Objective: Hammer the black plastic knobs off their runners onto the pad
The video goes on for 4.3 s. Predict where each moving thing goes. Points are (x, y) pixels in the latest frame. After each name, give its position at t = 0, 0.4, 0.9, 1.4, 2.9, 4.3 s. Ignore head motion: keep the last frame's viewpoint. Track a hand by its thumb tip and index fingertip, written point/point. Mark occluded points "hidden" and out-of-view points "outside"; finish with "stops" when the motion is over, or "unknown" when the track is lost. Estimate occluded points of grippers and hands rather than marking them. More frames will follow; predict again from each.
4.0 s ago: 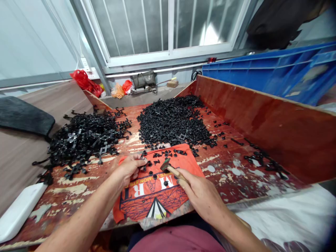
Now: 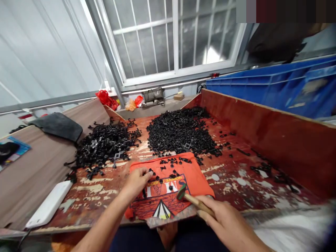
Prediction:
wooden-handled hammer: (196, 203) (196, 203) (194, 202) (192, 200) (167, 177) (187, 186)
black plastic runner with knobs: (147, 177) (151, 176) (150, 173) (151, 176) (148, 182) (152, 168)
left hand: (155, 173)/(147, 179) (156, 174)/(150, 180) (157, 170)/(150, 178) (157, 174)/(151, 181) (153, 175)/(151, 183) (159, 174)/(155, 166)
right hand: (202, 210)/(191, 205) (199, 209)/(189, 202) (197, 208)/(184, 199) (196, 203)/(183, 191) (170, 180)/(160, 167) (192, 191)/(180, 178)

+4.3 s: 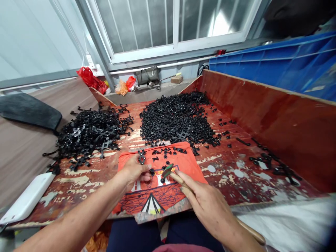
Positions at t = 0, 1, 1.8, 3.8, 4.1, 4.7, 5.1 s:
wooden-handled hammer: (180, 181) (169, 168) (165, 171) (188, 178) (187, 177) (186, 179) (179, 179)
black plastic runner with knobs: (142, 159) (140, 161) (140, 164) (149, 152) (157, 178) (156, 182) (154, 172)
left hand: (150, 166)/(146, 157) (149, 169)/(145, 157) (148, 168)/(146, 162) (153, 141)/(149, 152) (158, 177)/(149, 189) (158, 181)/(154, 193) unknown
right hand: (185, 186)/(172, 172) (173, 175)/(162, 158) (172, 174)/(160, 159) (193, 183)/(181, 169) (190, 183)/(180, 168) (187, 183)/(177, 171) (185, 184)/(175, 168)

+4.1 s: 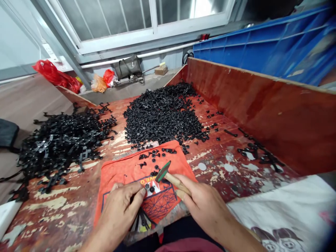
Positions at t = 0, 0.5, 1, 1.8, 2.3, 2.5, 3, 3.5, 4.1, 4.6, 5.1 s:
wooden-handled hammer: (177, 183) (175, 187) (168, 190) (174, 172) (166, 177) (170, 177) (171, 178) (170, 179) (170, 180) (162, 183) (165, 178)
black plastic runner with knobs: (144, 190) (144, 194) (140, 184) (134, 166) (127, 176) (132, 174) (135, 174) stops
left hand: (145, 189)/(135, 205) (146, 193)/(142, 208) unknown
right hand: (181, 189)/(169, 174) (177, 191)/(166, 179) (175, 195)/(163, 177) (180, 179)/(168, 166) (172, 184)/(161, 170) (177, 184)/(163, 170) (177, 185)/(164, 171) (175, 185)/(163, 171) (174, 185)/(162, 172) (170, 188)/(159, 169) (170, 185)/(158, 169)

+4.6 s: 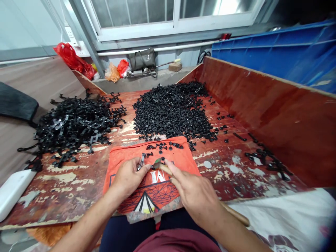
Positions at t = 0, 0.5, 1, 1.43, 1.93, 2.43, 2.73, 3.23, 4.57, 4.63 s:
wooden-handled hammer: (170, 172) (173, 168) (163, 167) (157, 166) (164, 157) (155, 175) (138, 174) (163, 172) (145, 176) (147, 175)
black plastic runner with knobs: (142, 163) (143, 163) (142, 193) (143, 191) (113, 196) (91, 210) (73, 202) (122, 171) (127, 176) (128, 176)
left hand: (151, 165)/(147, 170) (150, 165)/(146, 169) (153, 178)/(154, 177) (143, 196)/(146, 173) (120, 184)/(122, 184) (94, 200)/(100, 203) (74, 193)/(79, 191) (126, 167)/(119, 181) (130, 171)/(131, 181) (130, 171)/(131, 181)
right hand: (177, 178)/(168, 159) (177, 175)/(167, 159) (157, 175)/(153, 166) (152, 177)/(152, 180) (162, 164)/(163, 169) (157, 172)/(154, 176) (137, 172)/(133, 173) (163, 180)/(159, 179) (155, 182)/(143, 164) (155, 179)/(144, 162)

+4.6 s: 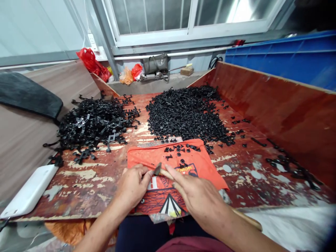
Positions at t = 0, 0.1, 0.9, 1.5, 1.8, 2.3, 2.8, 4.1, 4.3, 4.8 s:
wooden-handled hammer: (170, 176) (172, 175) (179, 159) (179, 151) (179, 159) (160, 181) (185, 186) (169, 176) (167, 175) (188, 158)
black plastic runner with knobs: (148, 176) (148, 176) (140, 177) (134, 180) (133, 179) (113, 187) (141, 178) (142, 179) (142, 179) (138, 177)
left hand: (151, 171)/(151, 181) (151, 171)/(151, 181) (142, 177)/(142, 169) (135, 180)/(135, 175) (132, 184)/(135, 175) (125, 186)/(122, 184) (147, 177)/(143, 183) (149, 177)/(142, 185) (148, 178)/(143, 185) (142, 178)/(141, 171)
right hand: (180, 183)/(167, 164) (180, 180)/(168, 162) (173, 158)/(169, 161) (174, 152)/(171, 154) (174, 158)/(170, 160) (156, 181)/(153, 182) (191, 192)/(176, 177) (177, 186)/(162, 168) (172, 186)/(158, 168) (179, 158)/(178, 161)

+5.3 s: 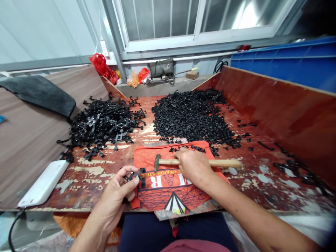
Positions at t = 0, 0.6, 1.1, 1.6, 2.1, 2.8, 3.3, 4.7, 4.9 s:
wooden-handled hammer: (186, 162) (188, 156) (169, 172) (187, 173) (194, 180) (190, 178) (189, 178) (179, 182) (179, 181)
black plastic runner with knobs: (135, 176) (136, 177) (128, 179) (154, 172) (154, 172) (152, 171) (155, 173) stops
left hand: (142, 177)/(139, 171) (137, 180)/(134, 172) (136, 178)/(136, 179) (158, 173)/(155, 178) (161, 172)/(156, 179) (159, 171)/(155, 177) (162, 172)/(156, 180) (157, 170)/(153, 179) (157, 170)/(153, 179)
right hand: (183, 160)/(179, 161) (183, 153)/(180, 156) (161, 175)/(163, 176) (190, 177)/(179, 169) (197, 184)/(184, 171) (192, 181)/(182, 173) (192, 182)/(182, 174) (189, 188)/(175, 170) (188, 187)/(175, 168)

